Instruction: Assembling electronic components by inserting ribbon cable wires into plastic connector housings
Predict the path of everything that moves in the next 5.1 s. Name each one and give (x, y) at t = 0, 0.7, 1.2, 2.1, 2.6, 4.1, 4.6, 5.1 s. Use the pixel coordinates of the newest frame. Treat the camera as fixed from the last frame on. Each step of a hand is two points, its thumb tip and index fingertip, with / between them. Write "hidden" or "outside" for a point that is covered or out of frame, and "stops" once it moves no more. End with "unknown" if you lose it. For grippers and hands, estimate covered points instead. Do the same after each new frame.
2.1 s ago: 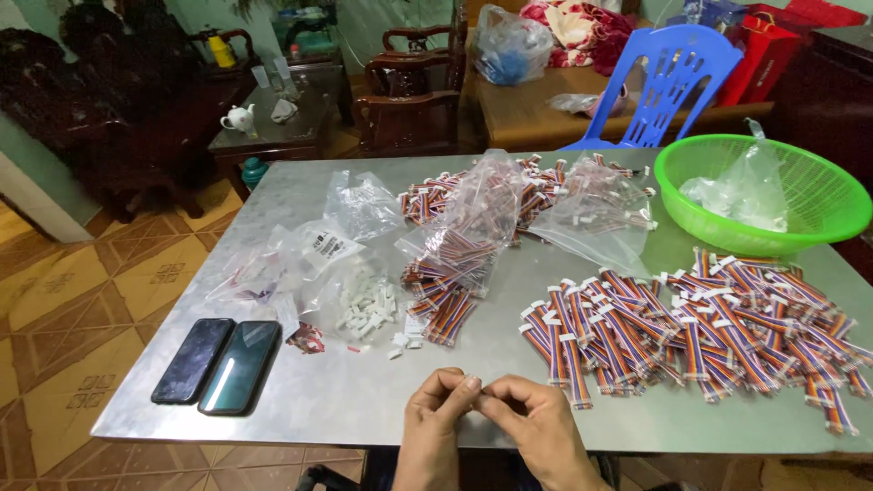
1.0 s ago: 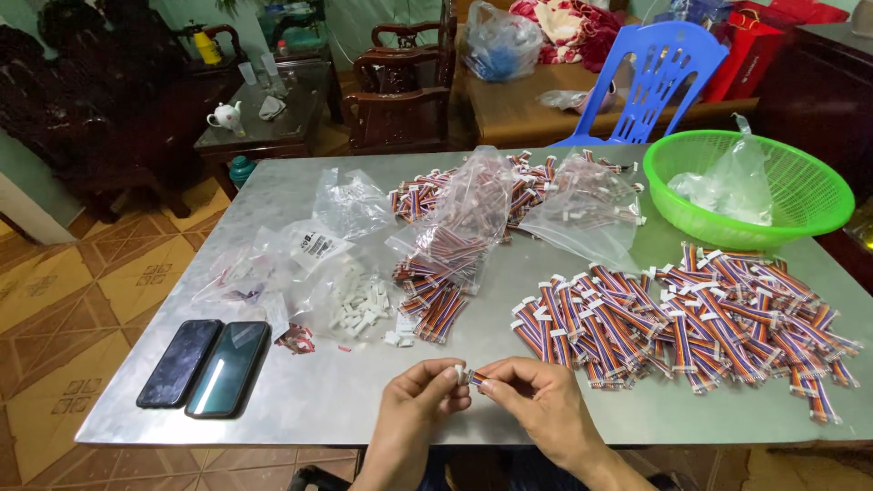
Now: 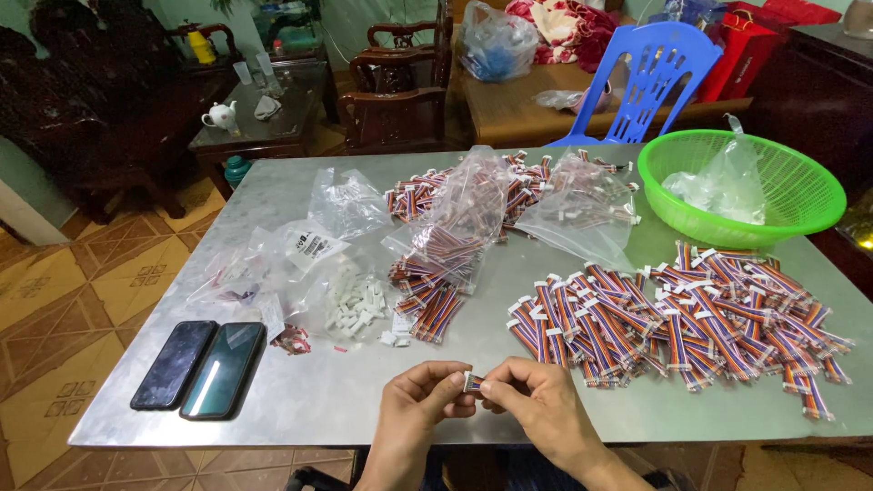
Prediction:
striped ribbon cable: hidden hidden hidden hidden hidden hidden (474, 328) (493, 355)
left hand: (465, 377)/(470, 373) (464, 386)/(470, 375) (463, 382)/(471, 374) (465, 381)/(473, 376) (466, 379)/(472, 373) (462, 353)/(444, 317) (466, 355)/(451, 319) (485, 390)/(461, 338)
right hand: (483, 384)/(486, 401) (485, 389)/(486, 401) (482, 387)/(481, 400) (479, 390)/(481, 397) (479, 386)/(481, 397) (516, 349)/(512, 354) (499, 361)/(498, 356) (481, 379)/(478, 379)

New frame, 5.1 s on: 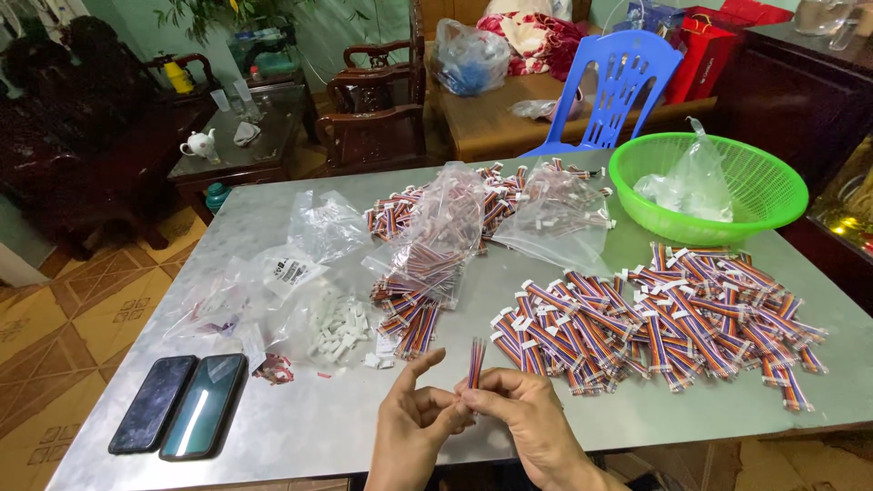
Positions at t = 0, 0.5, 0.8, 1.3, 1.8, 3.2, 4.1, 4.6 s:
striped ribbon cable: (475, 368) (472, 410) (468, 427) (471, 430) (462, 406) (471, 394) (475, 403) (473, 401)
left hand: (468, 405)/(442, 353) (461, 402)/(457, 386) (461, 398)/(460, 407) (463, 402)/(457, 413) (459, 393)/(453, 404) (447, 385)/(456, 376) (458, 407)/(464, 391) (454, 400)/(460, 392)
right hand: (464, 394)/(461, 394) (462, 396)/(468, 411) (453, 416)/(459, 427) (451, 416)/(452, 430) (456, 412)/(462, 422) (472, 399)/(469, 408) (478, 406)/(482, 422) (470, 405)/(470, 415)

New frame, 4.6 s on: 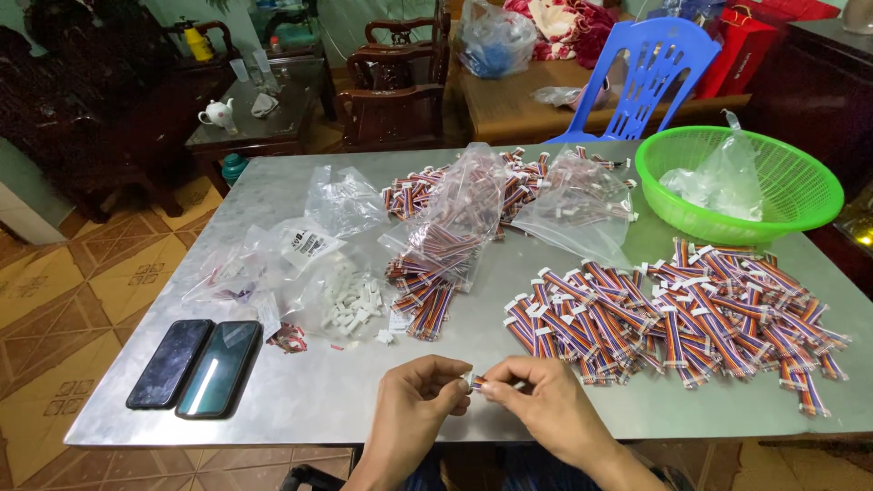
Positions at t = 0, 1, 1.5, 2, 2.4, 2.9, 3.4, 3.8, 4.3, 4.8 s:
white connector housing: (471, 379) (467, 378) hidden hidden hidden hidden hidden hidden hidden (484, 361)
left hand: (465, 381)/(472, 374) (461, 380)/(472, 372) (462, 374)/(464, 391) (459, 368)/(458, 391) (459, 368)/(456, 392) (462, 373)/(461, 392) (459, 372)/(457, 390) (460, 371)/(460, 390) (462, 370)/(460, 393) (442, 341)/(439, 324)
right hand: (482, 387)/(481, 396) (475, 389)/(476, 400) (465, 388)/(465, 402) (466, 392)/(467, 400) (464, 393)/(470, 401) (462, 392)/(470, 402) (462, 394)/(470, 403) (469, 386)/(473, 394) (466, 391)/(473, 406) (484, 367)/(487, 384)

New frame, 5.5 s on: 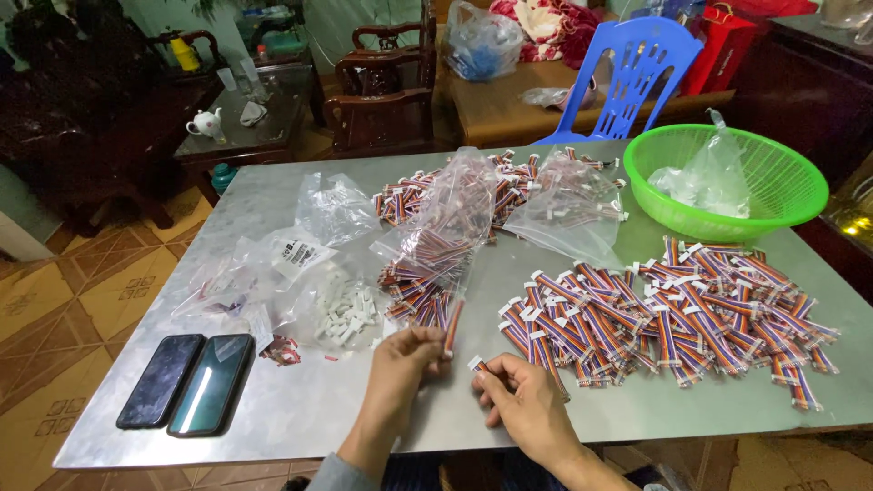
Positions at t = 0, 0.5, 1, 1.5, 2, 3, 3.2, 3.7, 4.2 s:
striped ribbon cable: (488, 374) (487, 380) (486, 395) (553, 282) (525, 275) stops
white connector housing: (475, 363) (475, 369) (474, 375) (531, 273) (504, 282) stops
striped ribbon cable: (452, 327) (471, 357) (472, 357) (462, 363) (476, 368) (476, 406) (466, 389) (474, 380) (474, 377)
left hand: (441, 348)/(445, 340) (468, 368)/(471, 377) (468, 375)/(469, 385) (463, 387)/(454, 377) (474, 396)/(447, 379) (464, 384)/(461, 392) (458, 379)/(457, 393) (384, 345)/(387, 339) (409, 366)/(414, 359)
right hand: (478, 375)/(477, 388) (476, 380)/(478, 379) (479, 381)/(482, 393) (565, 310)/(576, 291) (467, 393)/(472, 401) (464, 403)/(477, 418) (460, 394)/(459, 402) (474, 382)/(471, 393) (472, 378)/(472, 389)

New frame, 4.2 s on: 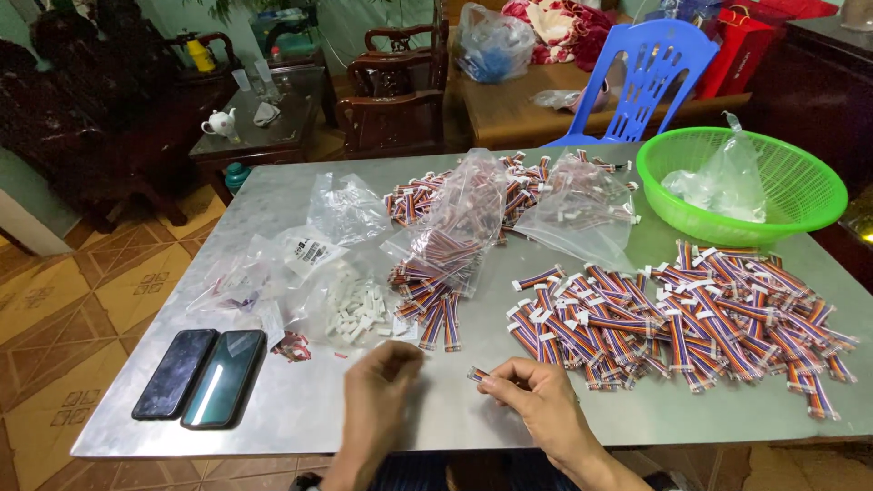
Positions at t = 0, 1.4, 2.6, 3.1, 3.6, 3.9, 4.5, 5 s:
striped ribbon cable: (484, 379) (487, 387) (487, 393) (488, 394) (478, 398) (473, 400) (480, 411) (481, 394)
left hand: (419, 366)/(424, 360) (466, 379)/(476, 374) (473, 391)/(478, 383) (468, 388)/(475, 378) (473, 389)/(475, 405) (461, 383)/(467, 402) (464, 387)/(463, 407) (474, 378)/(475, 396)
right hand: (482, 380)/(482, 391) (487, 390)/(484, 400) (480, 395)/(481, 404) (478, 394)/(481, 404) (478, 399)/(484, 414) (472, 396)/(466, 410) (473, 394)/(479, 413) (475, 394)/(482, 408)

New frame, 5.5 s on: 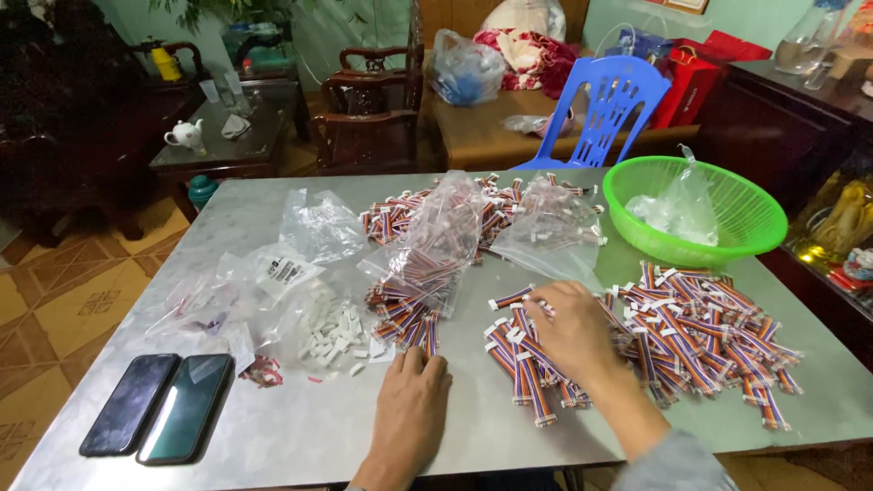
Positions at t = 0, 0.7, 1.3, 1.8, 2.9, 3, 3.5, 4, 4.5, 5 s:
striped ribbon cable: hidden hidden hidden (413, 354) (474, 423) (475, 427) (472, 452) (484, 464) (471, 406) (476, 405)
clear zip bag with a few cables: (550, 232) (557, 230) (568, 233) stops
pile of ribbon cables with white connectors: (644, 338) (644, 338) (676, 340) (691, 343) stops
left hand: (445, 375)/(441, 379) (428, 371)/(431, 363) (425, 374)/(430, 364) (413, 377)/(401, 362) (471, 455)/(452, 414) (472, 459)/(454, 419) (465, 418)/(465, 427) (471, 421)/(464, 428) (450, 407)/(432, 377) (383, 380)/(378, 376)
right hand: (526, 304)/(529, 302) (491, 279)/(476, 277) (529, 344)/(543, 308) (544, 337)/(556, 308) (464, 415)/(470, 427) (464, 415)/(476, 433) (453, 442)/(475, 457) (461, 444)/(489, 459) (470, 408)/(467, 417) (476, 406)/(480, 423)

